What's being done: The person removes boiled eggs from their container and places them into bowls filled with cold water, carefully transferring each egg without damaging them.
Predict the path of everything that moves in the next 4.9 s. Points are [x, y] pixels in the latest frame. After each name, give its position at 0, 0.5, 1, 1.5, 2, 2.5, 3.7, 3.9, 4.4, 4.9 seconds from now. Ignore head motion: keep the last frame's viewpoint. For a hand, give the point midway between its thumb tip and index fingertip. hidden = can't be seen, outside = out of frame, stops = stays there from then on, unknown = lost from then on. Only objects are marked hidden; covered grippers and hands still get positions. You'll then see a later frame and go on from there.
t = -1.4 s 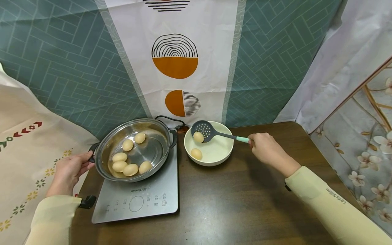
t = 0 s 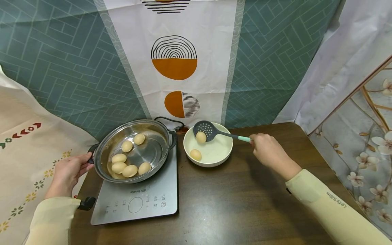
gray slotted spoon with mint handle: [218, 133] [217, 131] [217, 131] [218, 130] [213, 124] [204, 117] [170, 124] [166, 129] [161, 135] [161, 142]
light brown egg: [201, 137] [196, 146] stops
right hand: [252, 145] [253, 144] [252, 144] [252, 143] [248, 138] [240, 132] [208, 134] [204, 134] [199, 138] [199, 141]

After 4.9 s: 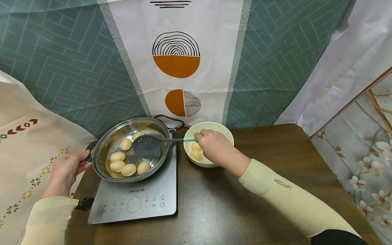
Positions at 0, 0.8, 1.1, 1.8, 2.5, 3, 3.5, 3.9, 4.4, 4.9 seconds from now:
gray slotted spoon with mint handle: [162, 142] [161, 150] [159, 153] [153, 160] [155, 157] [160, 148] [161, 144] [172, 139] [187, 134] [201, 131]
light brown egg: [143, 167] [143, 167] [141, 171] [137, 171] [138, 166] [143, 157] [144, 152] [153, 145] [170, 137] [184, 133]
right hand: [201, 141] [199, 146] [197, 149] [194, 156] [193, 156] [196, 151] [199, 149] [210, 146] [225, 144] [238, 144]

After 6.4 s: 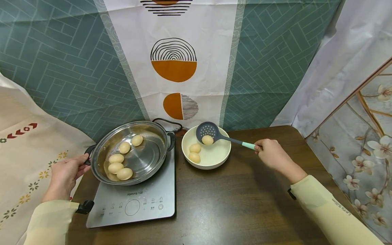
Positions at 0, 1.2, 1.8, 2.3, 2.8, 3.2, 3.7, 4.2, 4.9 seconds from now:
gray slotted spoon with mint handle: [221, 137] [221, 137] [221, 134] [221, 133] [215, 128] [199, 122] [173, 126] [158, 142] [149, 159]
light brown egg: [208, 140] [207, 145] stops
right hand: [254, 149] [255, 149] [255, 147] [255, 146] [249, 142] [235, 137] [213, 138] [195, 148] [185, 158]

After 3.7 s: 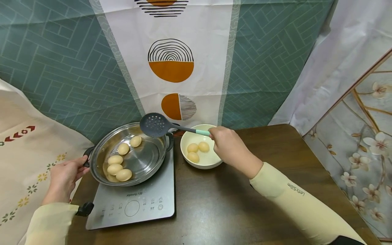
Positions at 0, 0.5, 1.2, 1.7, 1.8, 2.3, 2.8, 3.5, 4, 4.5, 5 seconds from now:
gray slotted spoon with mint handle: [171, 126] [157, 142] [148, 159] [145, 163] [145, 164] [143, 166] [143, 164] [147, 156] [148, 155] [156, 149] [168, 142]
light brown egg: [124, 175] [124, 175] [122, 177] [130, 178] [133, 177] [129, 176] [126, 175] [129, 165] [130, 162] [137, 156] [149, 147]
right hand: [211, 138] [194, 148] [184, 158] [183, 161] [183, 162] [183, 162] [182, 162] [185, 158] [187, 157] [193, 153] [205, 149]

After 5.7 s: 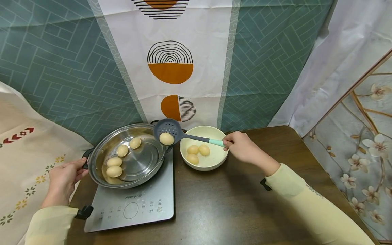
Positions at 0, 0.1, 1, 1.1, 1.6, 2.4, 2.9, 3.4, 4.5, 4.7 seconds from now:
gray slotted spoon with mint handle: [184, 135] [187, 135] [206, 135] [209, 135] [217, 137] [220, 140] [219, 139] [219, 137] [219, 133] [219, 132]
light brown egg: [167, 139] [169, 138] [189, 135] [192, 136] [202, 138] [205, 142] [205, 144] [205, 142] [207, 150] [207, 150]
right hand: [221, 145] [224, 145] [241, 146] [244, 147] [251, 150] [252, 151] [251, 150] [252, 148] stops

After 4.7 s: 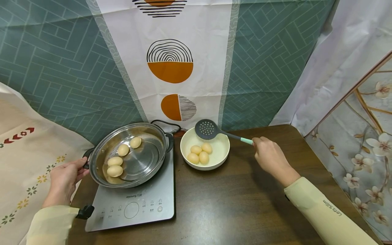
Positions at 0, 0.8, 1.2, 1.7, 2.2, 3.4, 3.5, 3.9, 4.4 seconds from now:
gray slotted spoon with mint handle: [220, 131] [216, 129] [201, 124] [177, 121] [157, 136] [143, 161] [143, 162] [144, 167] [143, 168]
light brown egg: [115, 171] [115, 171] [115, 171] [115, 171] [115, 171] [127, 177] [129, 177] [127, 180] [126, 179]
right hand: [253, 145] [248, 143] [235, 139] [214, 133] [194, 144] [175, 160] [176, 161] [180, 164] [180, 164]

